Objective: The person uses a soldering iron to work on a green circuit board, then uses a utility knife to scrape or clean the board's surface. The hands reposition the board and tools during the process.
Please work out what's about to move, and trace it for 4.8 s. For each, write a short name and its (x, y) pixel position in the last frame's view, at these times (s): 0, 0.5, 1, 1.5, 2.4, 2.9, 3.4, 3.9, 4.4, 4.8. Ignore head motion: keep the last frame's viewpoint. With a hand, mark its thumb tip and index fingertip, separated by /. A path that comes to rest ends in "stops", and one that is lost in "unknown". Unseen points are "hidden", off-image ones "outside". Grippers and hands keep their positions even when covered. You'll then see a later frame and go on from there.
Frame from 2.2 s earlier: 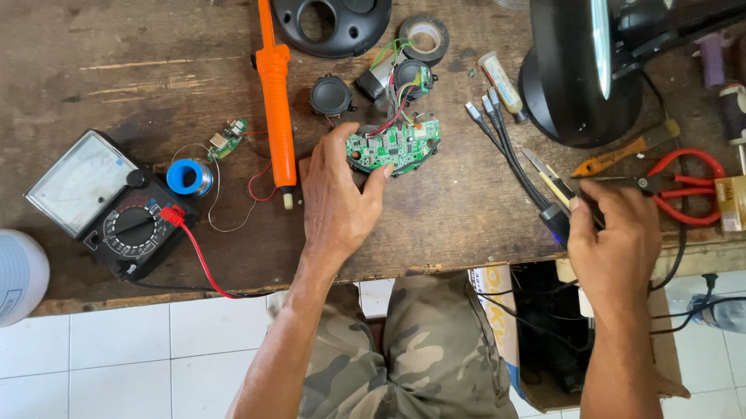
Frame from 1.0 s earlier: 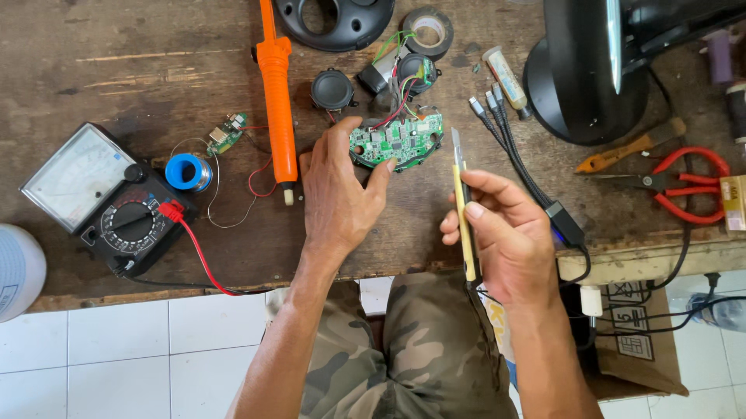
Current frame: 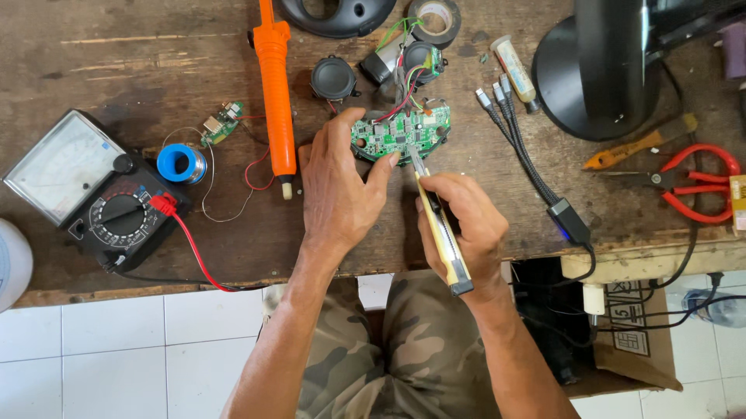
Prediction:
yellow utility knife: (441, 227) (436, 227) (435, 229) (430, 230) (430, 232) (435, 232) (482, 200) (475, 197) stops
right hand: (418, 199)/(419, 182) (418, 197)/(412, 182) (416, 198)/(411, 183) (412, 196)/(408, 183) (411, 199)/(408, 185) (414, 200)/(413, 186) (448, 176)/(449, 169) (439, 172)/(442, 167) stops

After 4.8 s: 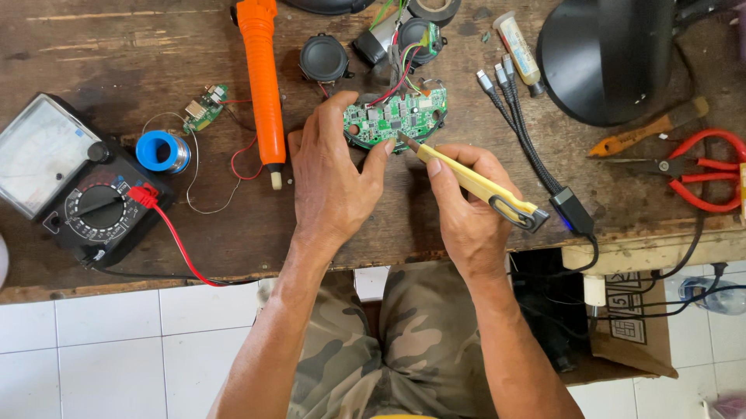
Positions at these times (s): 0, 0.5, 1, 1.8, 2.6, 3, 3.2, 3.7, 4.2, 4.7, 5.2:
green circuit board with wires: (395, 118) (395, 118) (396, 118) (396, 119) (396, 119) (395, 119) (395, 119) (395, 119) (396, 121) (401, 142) (400, 135)
yellow utility knife: (476, 184) (478, 184) (478, 184) (479, 182) (479, 182) (485, 184) (480, 184) (481, 183) (482, 193) (497, 199) (496, 211)
left hand: (389, 146)/(354, 97) (389, 146)/(354, 97) (389, 147)/(354, 97) (388, 147)/(354, 97) (389, 147)/(354, 96) (388, 146)/(354, 96) (389, 147)/(354, 96) (390, 146)/(355, 96) (394, 149)/(357, 99) (386, 152)/(373, 95) (384, 151)/(365, 123)
right hand: (437, 158)/(441, 152) (438, 158)/(441, 152) (437, 157)/(443, 153) (439, 156)/(444, 150) (439, 156)/(444, 149) (444, 157)/(449, 149) (440, 157)/(446, 151) (441, 156)/(446, 151) (446, 163)/(456, 147) (467, 162)/(472, 152) (463, 165)/(460, 155)

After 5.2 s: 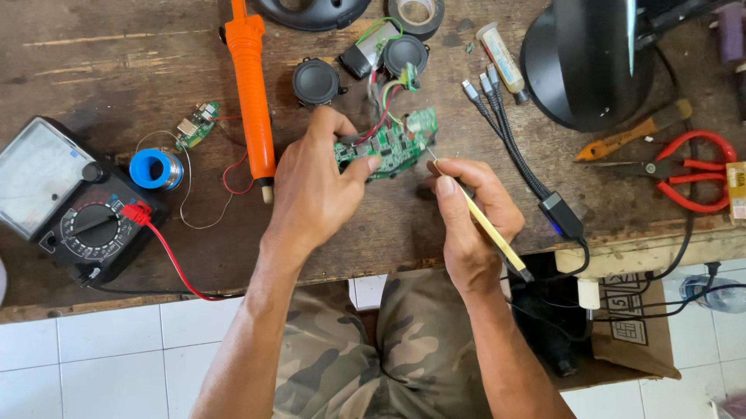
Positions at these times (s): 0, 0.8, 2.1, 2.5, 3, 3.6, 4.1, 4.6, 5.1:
green circuit board with wires: (387, 147) (379, 120) (383, 120) (382, 118) (387, 137) stops
yellow utility knife: (481, 220) (435, 204) (435, 207) (439, 201) (473, 194) (479, 184) (472, 189) stops
left hand: (372, 163)/(352, 136) (372, 141)/(353, 116) (374, 139)/(355, 118) (373, 138)/(355, 116) (373, 137)/(331, 106) (377, 164)/(321, 94) (375, 162)/(341, 104) stops
right hand: (447, 175)/(444, 165) (405, 167)/(409, 161) (402, 170)/(403, 165) (404, 168)/(407, 161) (428, 165)/(431, 157) (430, 165)/(434, 157) (424, 167)/(427, 160) stops

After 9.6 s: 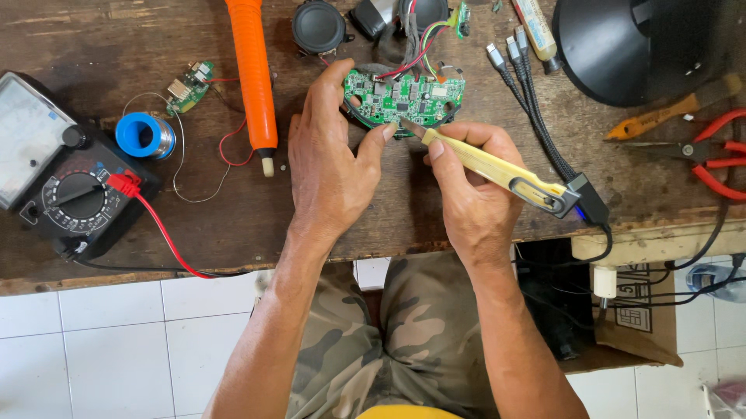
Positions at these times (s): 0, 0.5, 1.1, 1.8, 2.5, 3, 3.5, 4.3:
yellow utility knife: (493, 169) (494, 168) (495, 169) (495, 168) (497, 169) (497, 168) (545, 159) (595, 140)
right hand: (438, 141)/(444, 133) (440, 140)/(446, 133) (441, 139)/(446, 132) (440, 139)/(447, 132) (442, 139)/(450, 133) (440, 139)/(447, 132) (508, 130)/(509, 120) (691, 125)/(681, 92)

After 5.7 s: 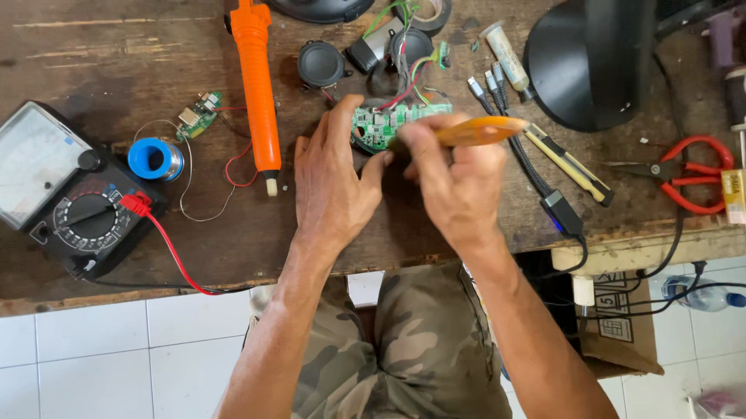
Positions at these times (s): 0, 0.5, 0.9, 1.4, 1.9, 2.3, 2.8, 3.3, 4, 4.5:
small brush with orange handle: (460, 134) (453, 134) (453, 167) (441, 173) (502, 171) (510, 173) (474, 180) (449, 176) (499, 175) (463, 180)
right hand: (418, 118)/(421, 121) (408, 125)/(411, 130) (417, 135)/(413, 136) (414, 138)/(407, 137) (462, 136)/(457, 128) (477, 147)/(474, 132) (436, 151)/(436, 143) (416, 158)/(416, 151) (459, 154)/(464, 143) (430, 158)/(435, 146)

